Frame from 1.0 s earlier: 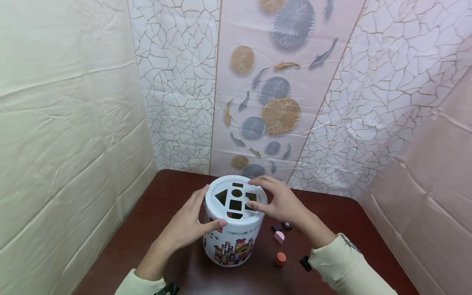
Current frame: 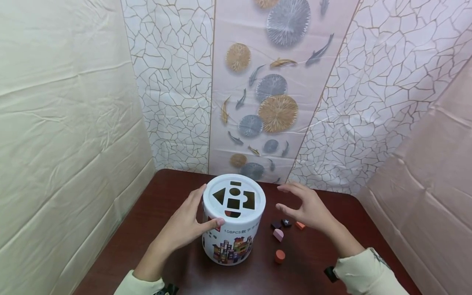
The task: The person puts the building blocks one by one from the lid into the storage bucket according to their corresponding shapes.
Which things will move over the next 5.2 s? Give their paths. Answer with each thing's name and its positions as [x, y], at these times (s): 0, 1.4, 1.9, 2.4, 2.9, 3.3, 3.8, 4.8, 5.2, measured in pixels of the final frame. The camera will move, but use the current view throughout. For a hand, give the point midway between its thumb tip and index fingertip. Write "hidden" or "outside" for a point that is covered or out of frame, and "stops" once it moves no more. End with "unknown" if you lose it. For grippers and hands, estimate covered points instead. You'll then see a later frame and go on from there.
pink semicircular block: [278, 234] [278, 234] [279, 234] [279, 234] [281, 233] [286, 229] [288, 219] [275, 196] [267, 194]
right hand: [282, 197] [287, 226] [285, 232] [283, 233] [283, 234] [287, 230] [287, 220] [274, 199] [268, 198]

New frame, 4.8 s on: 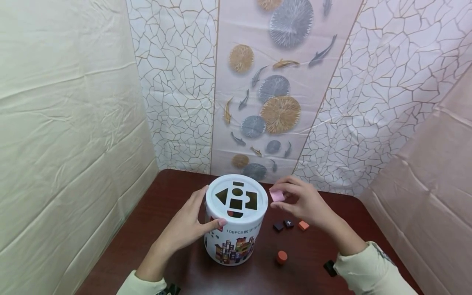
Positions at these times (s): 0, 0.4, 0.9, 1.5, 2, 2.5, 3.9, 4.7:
pink semicircular block: [277, 196] [269, 194] [257, 192] [240, 200] [235, 208] hidden hidden hidden
right hand: [276, 200] [270, 198] [258, 195] [241, 199] [237, 206] [240, 207] [302, 210] [307, 216]

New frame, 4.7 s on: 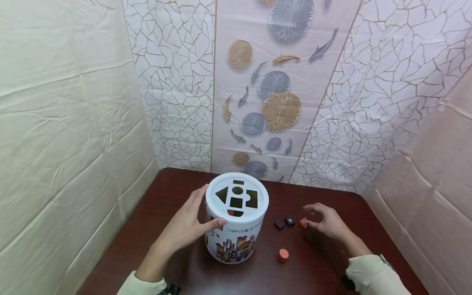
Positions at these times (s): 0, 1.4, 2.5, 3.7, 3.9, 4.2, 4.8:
orange square block: [304, 222] [307, 222] [304, 199] [263, 193] [254, 194] [242, 195] [235, 197]
right hand: [308, 214] [308, 220] [306, 198] [267, 192] [258, 192] [247, 194] [239, 198]

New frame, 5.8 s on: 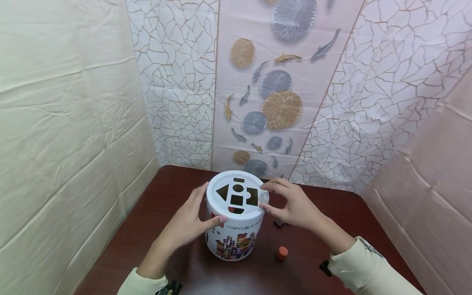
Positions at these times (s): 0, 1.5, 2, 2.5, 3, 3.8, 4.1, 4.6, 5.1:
orange cylinder block: [282, 252] [282, 252] [283, 252] [286, 231] [283, 211] [257, 197] [245, 194] [241, 184] [237, 189]
right hand: [264, 198] [285, 251] [285, 251] [288, 230] [286, 209] [260, 195] [248, 192] [246, 181] [244, 182]

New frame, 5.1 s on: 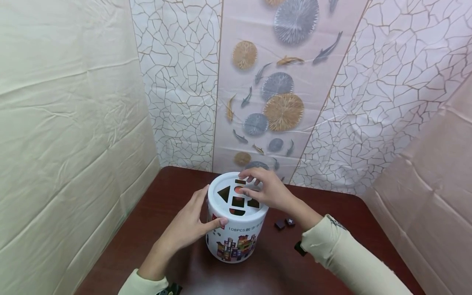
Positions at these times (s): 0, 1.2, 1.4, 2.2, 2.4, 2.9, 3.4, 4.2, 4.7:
dark purple block with a white plus sign: [290, 222] [290, 222] [290, 222] [291, 220] [295, 215] [294, 194] [275, 188] [245, 194] [240, 193]
right hand: [245, 183] [297, 203] [297, 208] [293, 216] [296, 211] [295, 193] [277, 188] [248, 193] [243, 194]

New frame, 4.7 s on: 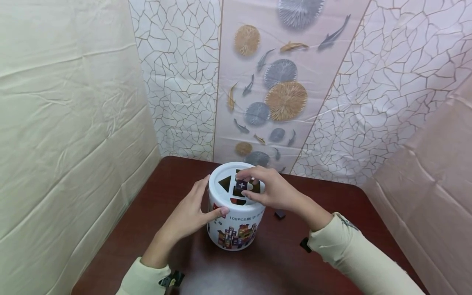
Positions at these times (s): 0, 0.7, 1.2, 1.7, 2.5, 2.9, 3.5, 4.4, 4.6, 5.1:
plain dark purple square block: [280, 214] [280, 214] [280, 214] [280, 214] [280, 214] [281, 215] [290, 196] [248, 184] [244, 185] [241, 187]
right hand: [245, 185] [243, 188] [273, 178] [290, 188] [283, 207] [282, 214] [292, 195] [252, 184] [248, 184] [245, 187]

